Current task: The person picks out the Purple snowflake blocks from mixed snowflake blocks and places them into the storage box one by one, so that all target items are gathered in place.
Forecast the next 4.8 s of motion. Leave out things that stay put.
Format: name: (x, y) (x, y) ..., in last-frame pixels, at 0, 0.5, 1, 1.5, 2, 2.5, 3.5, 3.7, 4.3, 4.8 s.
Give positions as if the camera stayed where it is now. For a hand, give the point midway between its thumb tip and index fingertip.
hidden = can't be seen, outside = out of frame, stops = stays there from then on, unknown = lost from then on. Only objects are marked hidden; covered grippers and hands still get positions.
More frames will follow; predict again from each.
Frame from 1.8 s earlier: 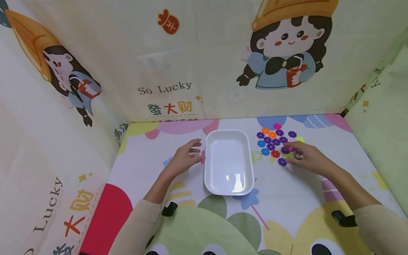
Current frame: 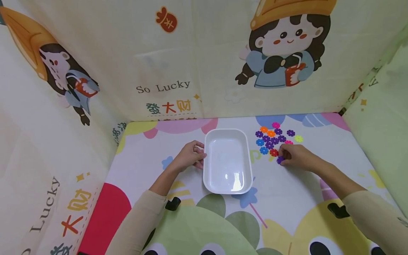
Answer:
purple snowflake block: (280, 160) (280, 161) (275, 155) (262, 154) (249, 157) (233, 163) (217, 173) (217, 176) (216, 180) (216, 183)
right hand: (282, 163) (282, 162) (279, 157) (264, 155) (249, 158) (234, 164) (216, 173) (215, 176) (215, 181) (214, 182)

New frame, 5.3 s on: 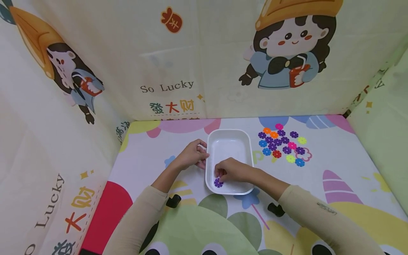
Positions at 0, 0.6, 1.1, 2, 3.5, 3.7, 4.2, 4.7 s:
right hand: (217, 181) (230, 176) (255, 162) (296, 151) (301, 150) (301, 150) (300, 150) (294, 148)

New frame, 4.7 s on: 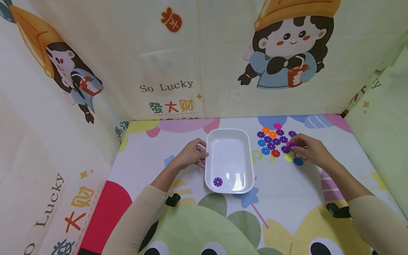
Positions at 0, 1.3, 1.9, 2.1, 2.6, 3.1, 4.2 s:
purple snowflake block: (293, 145) (242, 151) (227, 158) (224, 160) (219, 166) (218, 168) (217, 171)
right hand: (292, 147) (242, 152) (226, 160) (224, 161) (218, 166) (217, 169) (216, 171)

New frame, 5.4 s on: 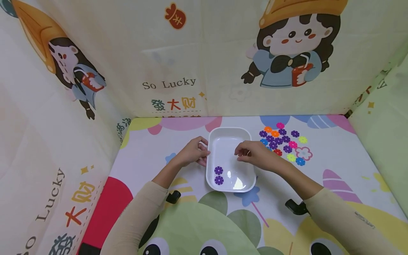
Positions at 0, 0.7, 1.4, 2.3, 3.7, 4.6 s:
purple snowflake block: (288, 149) (288, 149) (288, 149) (288, 149) (276, 142) (245, 145)
right hand: (237, 159) (278, 145) (292, 148) (290, 149) (278, 143) (246, 145)

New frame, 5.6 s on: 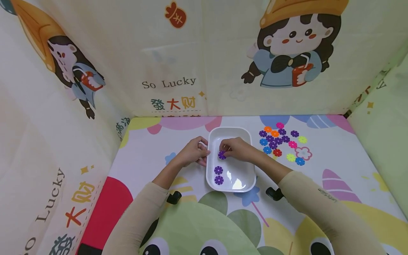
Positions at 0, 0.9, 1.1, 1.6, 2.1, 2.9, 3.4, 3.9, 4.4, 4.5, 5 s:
right hand: (222, 155) (219, 158) (218, 159) (218, 160) (218, 160) (232, 150) (255, 141) (268, 142) (274, 146) stops

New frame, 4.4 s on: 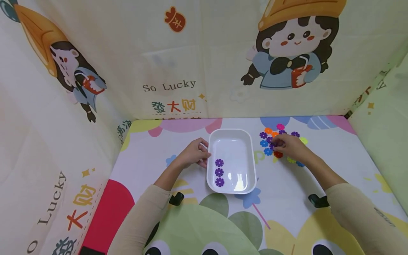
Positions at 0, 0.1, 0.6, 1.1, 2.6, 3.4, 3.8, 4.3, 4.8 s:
purple snowflake block: (272, 146) (272, 146) (272, 146) (272, 146) (271, 142) (250, 142) (237, 144) (228, 147) (221, 150)
right hand: (274, 147) (274, 147) (273, 147) (272, 148) (272, 144) (251, 142) (237, 145) (227, 148) (220, 150)

